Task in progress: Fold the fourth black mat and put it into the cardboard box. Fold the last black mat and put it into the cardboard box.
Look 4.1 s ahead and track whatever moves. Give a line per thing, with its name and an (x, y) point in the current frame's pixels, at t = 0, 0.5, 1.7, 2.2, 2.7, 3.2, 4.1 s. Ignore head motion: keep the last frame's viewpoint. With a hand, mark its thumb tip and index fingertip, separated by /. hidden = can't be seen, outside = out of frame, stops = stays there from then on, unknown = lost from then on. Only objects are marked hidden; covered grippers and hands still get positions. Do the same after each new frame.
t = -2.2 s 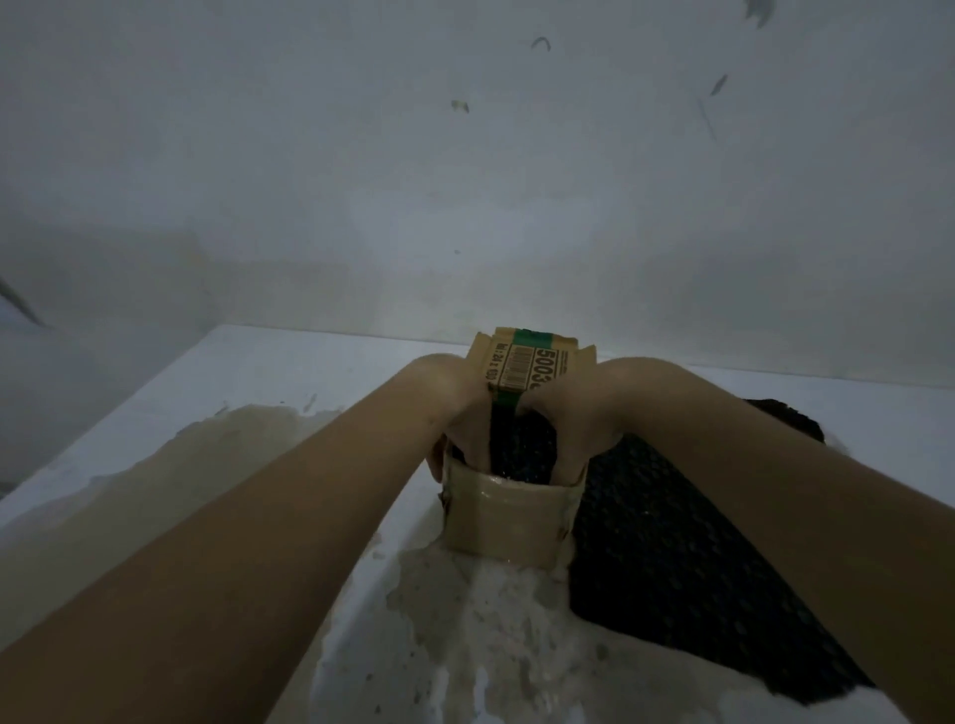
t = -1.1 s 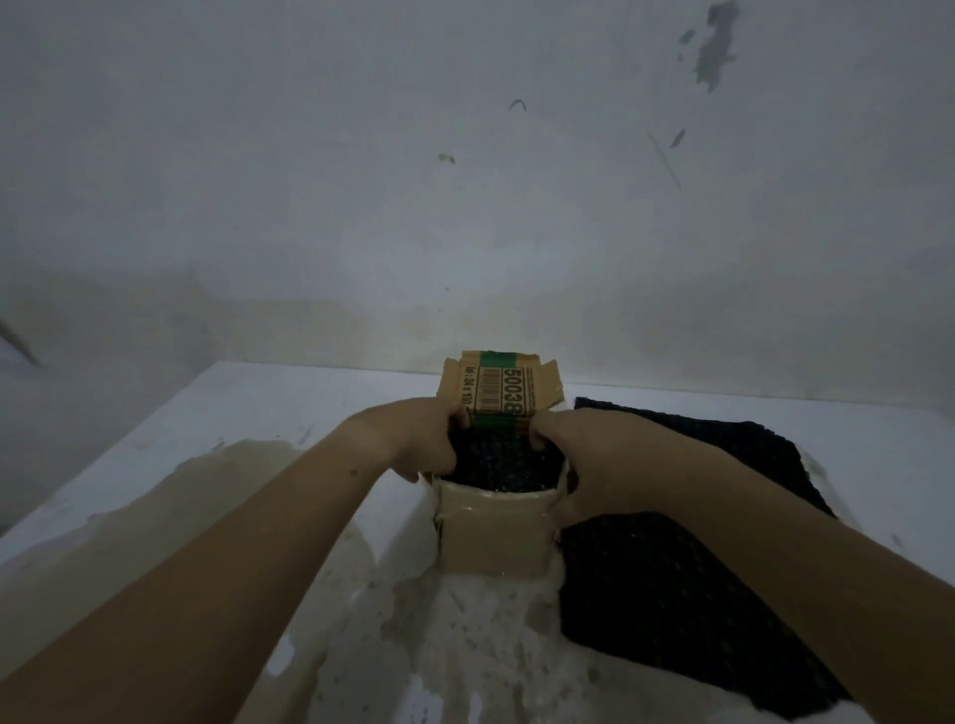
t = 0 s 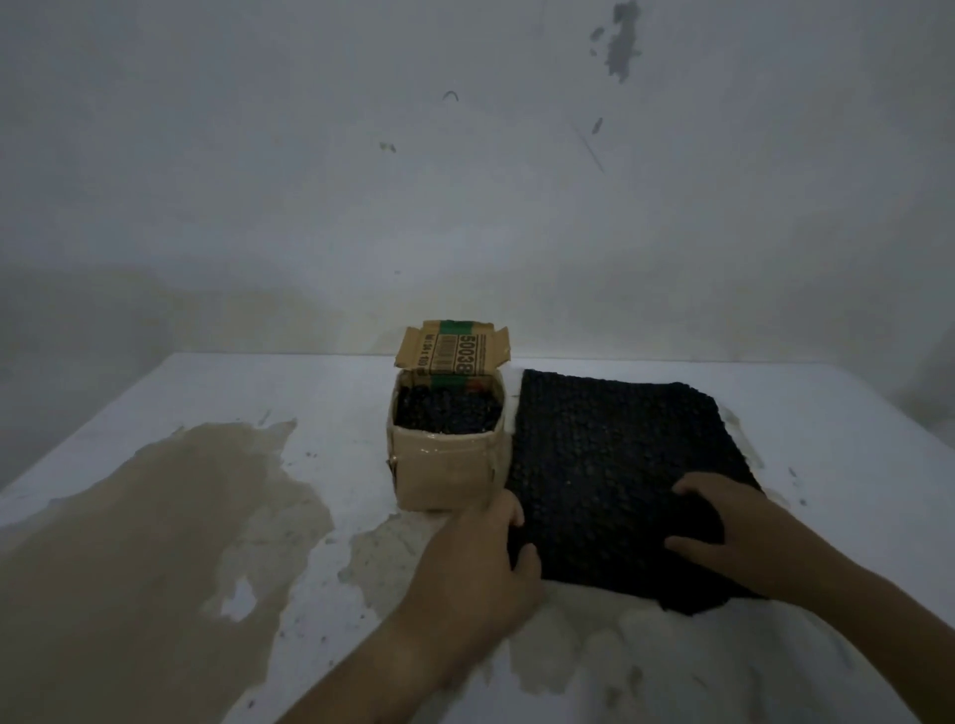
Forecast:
black textured mat: (627, 478) (654, 481) (427, 432) (439, 427) (449, 421) stops
left hand: (538, 537)/(528, 527) (583, 503)/(543, 492) (357, 447)/(299, 414) (420, 410)/(416, 375) (433, 405)/(423, 410) (439, 407)/(430, 405) (430, 405)/(422, 371)
right hand: (665, 545)/(667, 491) (707, 522)/(716, 538) (461, 413)/(475, 373) (443, 413)/(469, 394) (464, 400)/(473, 376) (449, 410)/(454, 383) (475, 415)/(468, 365)

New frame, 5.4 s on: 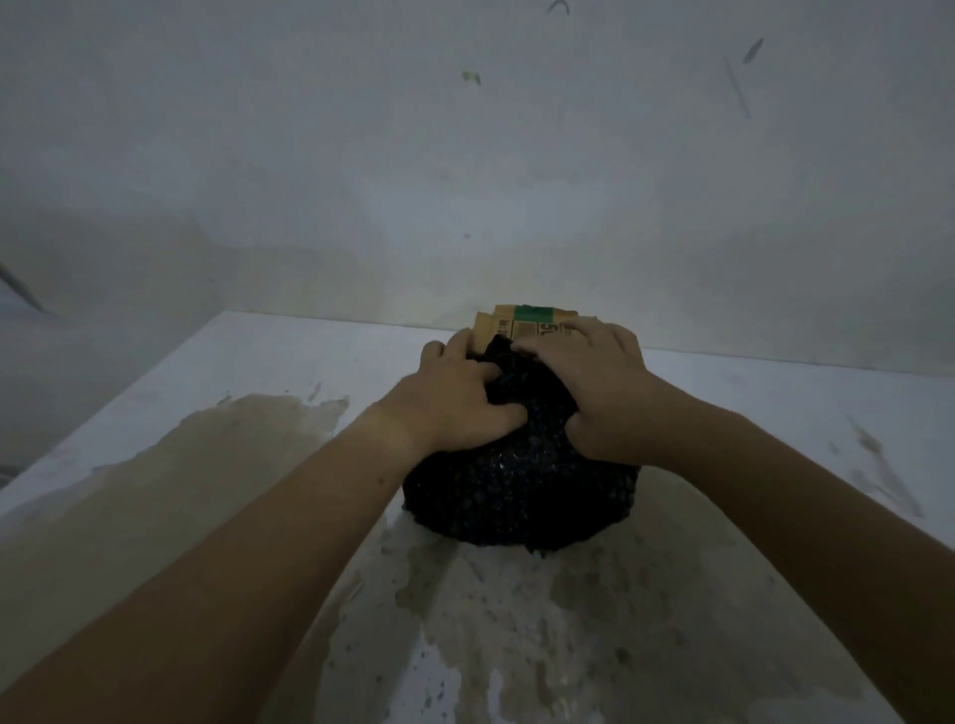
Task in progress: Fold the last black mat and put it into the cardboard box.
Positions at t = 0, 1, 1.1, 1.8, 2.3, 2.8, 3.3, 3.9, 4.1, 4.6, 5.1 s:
small cardboard box: (530, 411) (530, 411) (530, 411) (530, 411) (530, 411) (530, 411) (530, 411) (530, 411) (530, 411) (530, 411) (556, 463)
left hand: (521, 413)/(504, 395) (531, 414)/(503, 401) (531, 414)/(500, 403) (519, 408)/(501, 369) (528, 404)/(501, 367) (527, 405)/(500, 367) (524, 406)/(503, 376) (574, 420)/(530, 393) (549, 443)/(527, 391) (563, 447)/(530, 390) (546, 445)/(530, 391)
right hand: (575, 416)/(512, 343) (566, 403)/(515, 383) (568, 408)/(532, 392) (564, 401)/(558, 359) (582, 407)/(586, 418) (577, 415)/(586, 422) (634, 450)/(567, 438) (622, 455)/(649, 437) (591, 448)/(630, 456) (610, 503)/(581, 455) (631, 471)/(599, 439)

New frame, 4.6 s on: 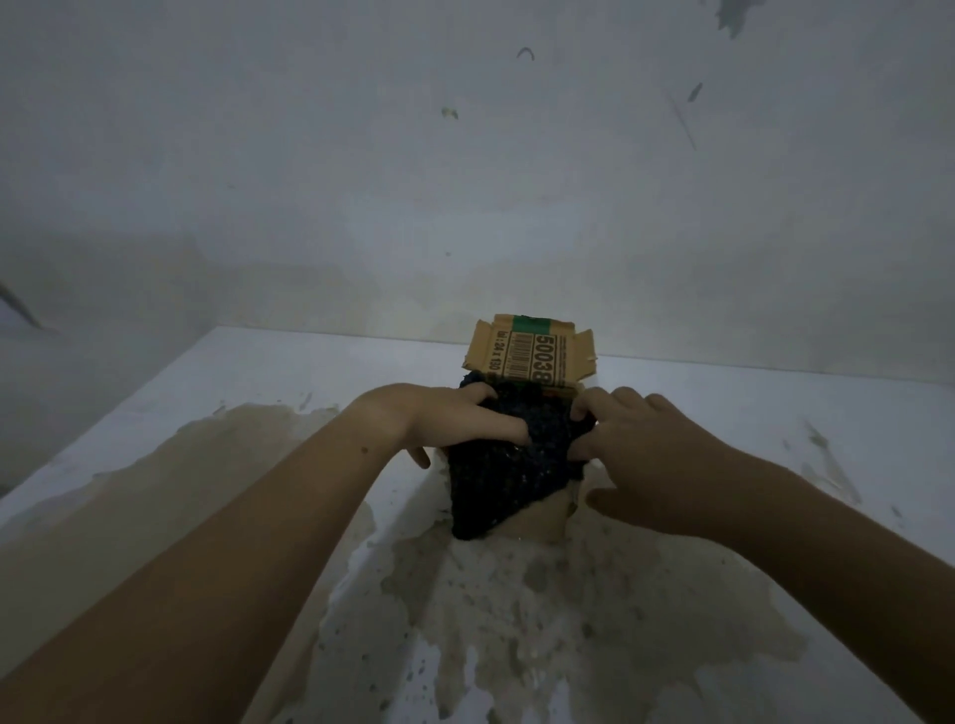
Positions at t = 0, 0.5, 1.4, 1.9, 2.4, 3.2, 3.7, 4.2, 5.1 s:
black textured mat: (513, 451) (517, 450) (513, 449) (506, 444) (513, 430) (503, 424) (511, 420) (504, 422) (501, 418)
left hand: (530, 442)/(504, 394) (516, 441)/(504, 395) (528, 422)/(500, 360) (459, 481)/(449, 454) (479, 428)/(487, 426) (491, 452)/(472, 440) (502, 427)/(478, 372) (474, 403)/(486, 425) (468, 405)/(483, 372)
right hand: (572, 491)/(548, 450) (590, 462)/(563, 434) (564, 476)/(565, 470) (565, 482)/(563, 470) (556, 483)/(527, 467) (540, 489)/(496, 464) (540, 514)/(496, 459) (527, 484)/(486, 433) (486, 442)/(490, 406)

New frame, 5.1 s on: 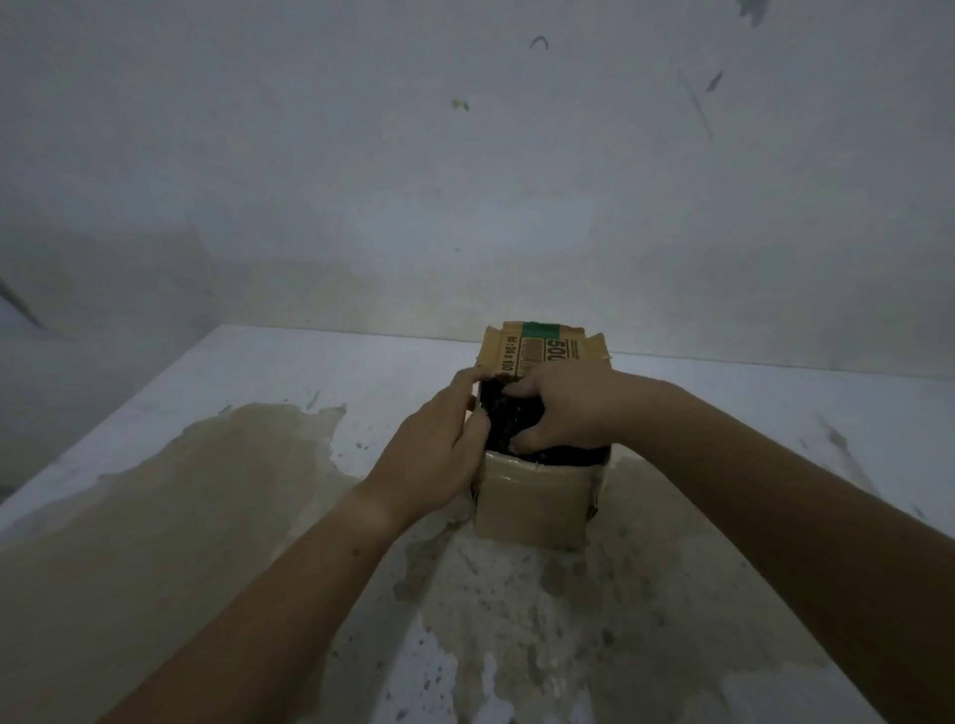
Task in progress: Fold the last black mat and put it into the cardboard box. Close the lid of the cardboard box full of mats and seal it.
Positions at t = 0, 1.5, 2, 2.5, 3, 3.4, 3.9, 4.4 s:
black textured mat: (519, 418) (543, 429) (544, 423) (554, 431) (554, 431) (554, 431) (554, 431) hidden
left hand: (483, 404)/(498, 371) (514, 437)/(516, 419) (516, 430)/(508, 384) (468, 367)/(461, 339) (468, 387)/(500, 370) (477, 371)/(494, 379) (473, 422)/(503, 380) (494, 437)/(504, 410)
right hand: (501, 442)/(504, 405) (540, 413)/(542, 401) (536, 453)/(546, 414) (615, 372)/(638, 354) (613, 380)/(605, 371) (630, 374)/(613, 390) (605, 415)/(600, 410) (612, 453)/(599, 430)

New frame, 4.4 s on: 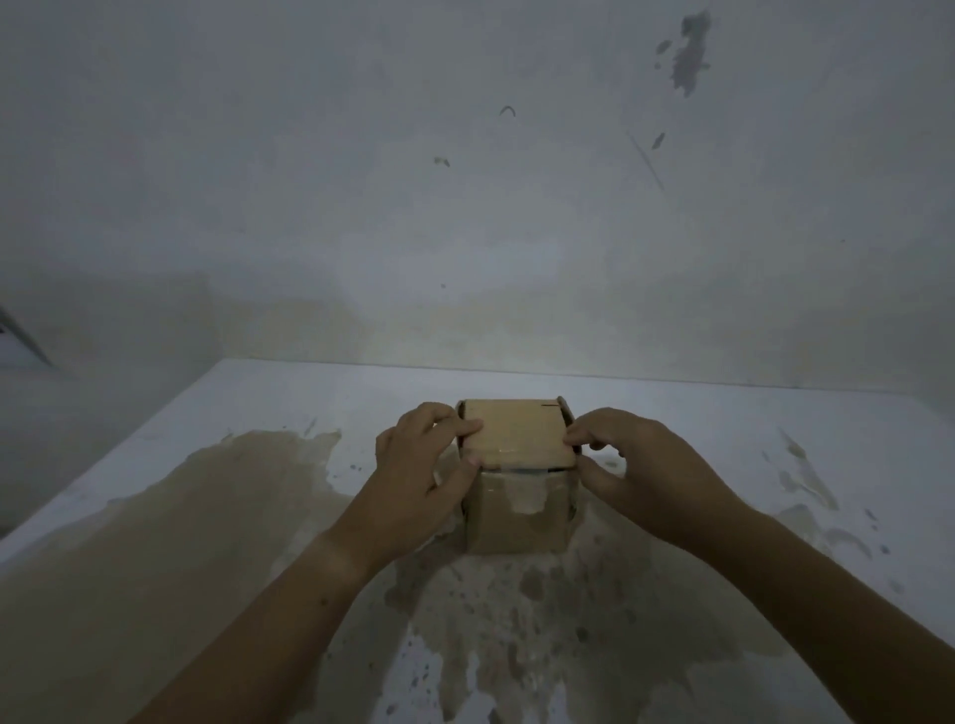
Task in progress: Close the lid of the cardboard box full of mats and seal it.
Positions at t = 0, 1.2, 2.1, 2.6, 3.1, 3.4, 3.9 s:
small cardboard box: (518, 473) (520, 473) (521, 476) (519, 474) (519, 476) (522, 456) (526, 439)
left hand: (472, 449)/(482, 426) (479, 457)/(500, 420) (500, 501)/(499, 421) (508, 507)/(487, 412) (510, 499)/(493, 429) (512, 471)/(501, 420) (514, 463)/(481, 413)
right hand: (578, 461)/(566, 442) (531, 500)/(560, 494) (524, 516)/(575, 539) (525, 507)/(590, 432) (516, 507)/(561, 422) (520, 480)/(551, 419) (530, 472)/(575, 411)

